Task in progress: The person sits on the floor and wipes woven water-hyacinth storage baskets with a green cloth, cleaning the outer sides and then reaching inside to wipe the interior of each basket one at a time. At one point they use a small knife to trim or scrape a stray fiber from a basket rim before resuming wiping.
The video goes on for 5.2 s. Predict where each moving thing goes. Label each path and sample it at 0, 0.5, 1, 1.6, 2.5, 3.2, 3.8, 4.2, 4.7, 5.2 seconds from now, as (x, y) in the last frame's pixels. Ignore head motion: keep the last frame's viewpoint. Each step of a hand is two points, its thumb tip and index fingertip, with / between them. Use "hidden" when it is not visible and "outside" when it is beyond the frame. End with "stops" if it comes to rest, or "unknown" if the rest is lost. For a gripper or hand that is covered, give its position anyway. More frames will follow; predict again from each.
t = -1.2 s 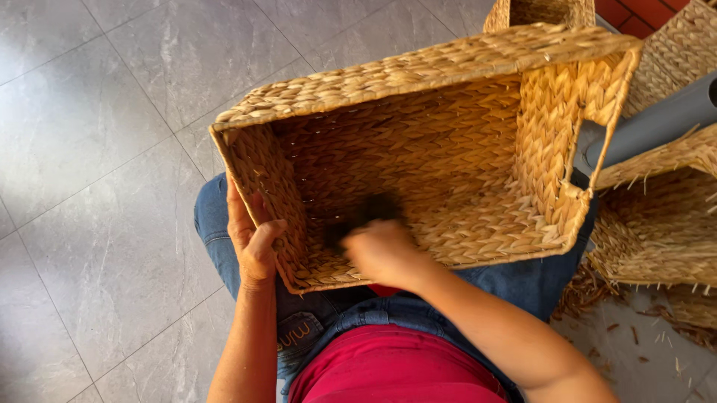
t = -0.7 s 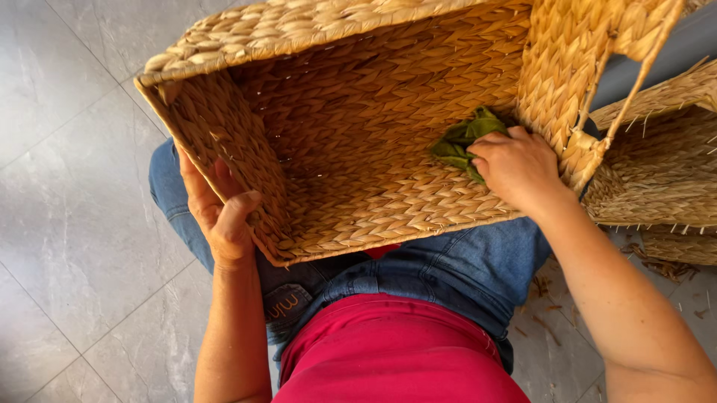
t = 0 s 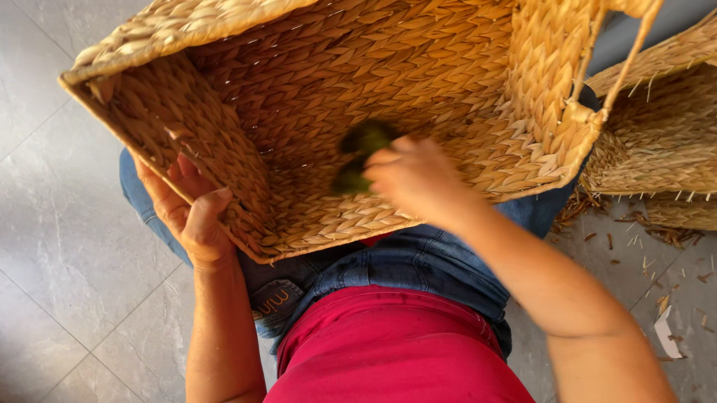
large woven rectangular basket: (358, 101) (374, 81) (382, 82) (386, 79) (387, 87) (393, 90) (390, 87) (358, 98) (364, 97) (358, 50)
green cloth: (361, 154) (361, 149) (339, 158) (316, 156) (303, 168) (338, 156) (421, 140) (317, 180) (428, 147) (360, 173)
left hand: (221, 202)/(142, 138) (210, 170)/(132, 90) (222, 159)/(157, 79) (220, 152)/(159, 62) (224, 156)/(167, 71) (232, 142)/(186, 58) (228, 148)/(183, 76) (207, 165)/(153, 75) (204, 146)/(163, 71) outside
right hand: (379, 188)/(375, 179) (351, 190)/(349, 180) (363, 190)/(359, 178) (322, 197)/(317, 186) (310, 206)/(300, 194) (332, 186)/(325, 179) (413, 164)/(418, 165) (328, 214)/(324, 205) (437, 172)/(438, 166) (375, 187)/(375, 176)

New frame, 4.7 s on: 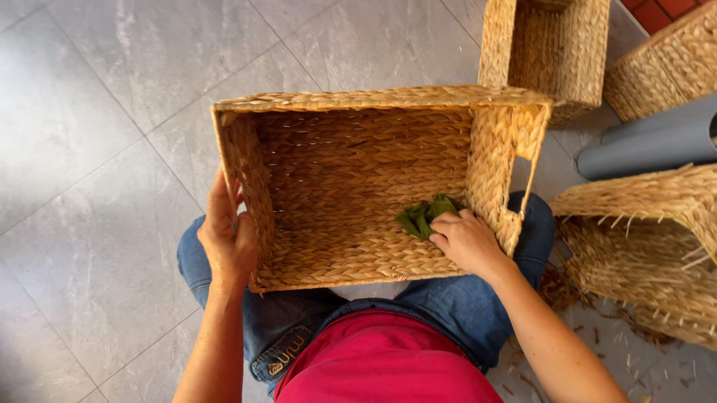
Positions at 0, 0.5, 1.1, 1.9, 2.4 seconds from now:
large woven rectangular basket: (375, 185) (374, 152) (390, 132) (367, 135) (370, 146)
green cloth: (427, 215) (366, 231) (376, 202) (367, 230) (312, 228)
left hand: (244, 213)/(224, 160) (245, 112)/(278, 30) (403, 37)/(506, 7) (317, 136)/(281, 98) (304, 166)/(290, 126)
right hand: (433, 238)/(435, 232) (377, 246)/(378, 235) (380, 226)/(383, 210) (376, 235)/(380, 226) (317, 237)/(317, 234)

